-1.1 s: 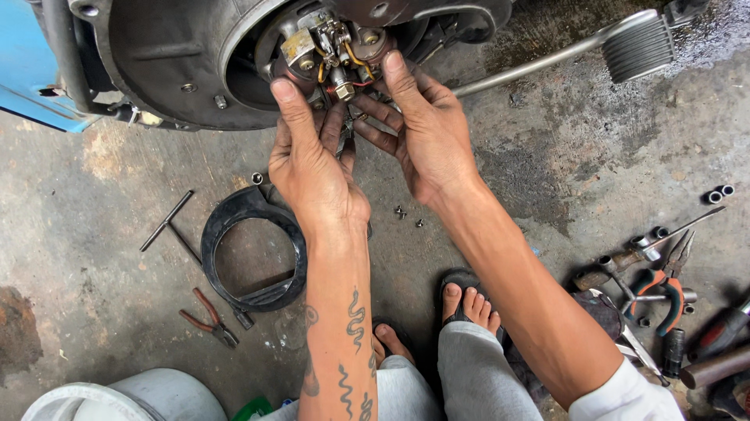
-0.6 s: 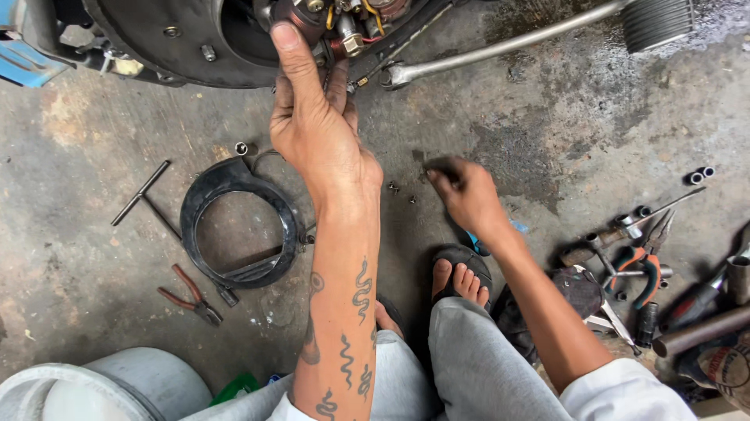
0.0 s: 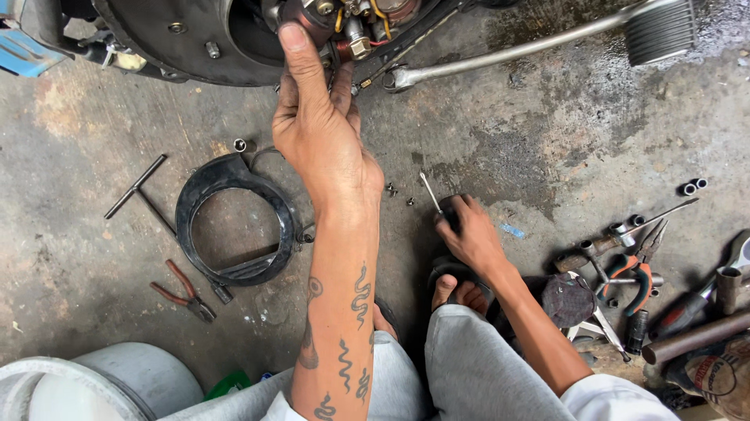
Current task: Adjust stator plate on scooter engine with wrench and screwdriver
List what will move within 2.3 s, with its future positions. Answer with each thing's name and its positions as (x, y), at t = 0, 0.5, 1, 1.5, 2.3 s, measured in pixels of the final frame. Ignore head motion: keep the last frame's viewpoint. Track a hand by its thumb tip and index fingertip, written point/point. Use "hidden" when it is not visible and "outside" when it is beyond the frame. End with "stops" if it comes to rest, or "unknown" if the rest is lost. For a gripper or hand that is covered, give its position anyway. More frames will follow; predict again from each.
stator plate with coils: (349, 16) (349, 10) (347, 9) outside outside
blue-handled screwdriver: (445, 218) (422, 210) (432, 196) (271, 60) (291, 45)
left hand: (290, 43)/(308, 28) (290, 46)/(304, 30) (288, 40)/(302, 22) (286, 35)/(297, 17) (307, 31)/outside
right hand: (439, 220)/(448, 216) (413, 210)/(417, 203) (422, 183)/(426, 170) (318, 18)/outside (328, 3)/outside

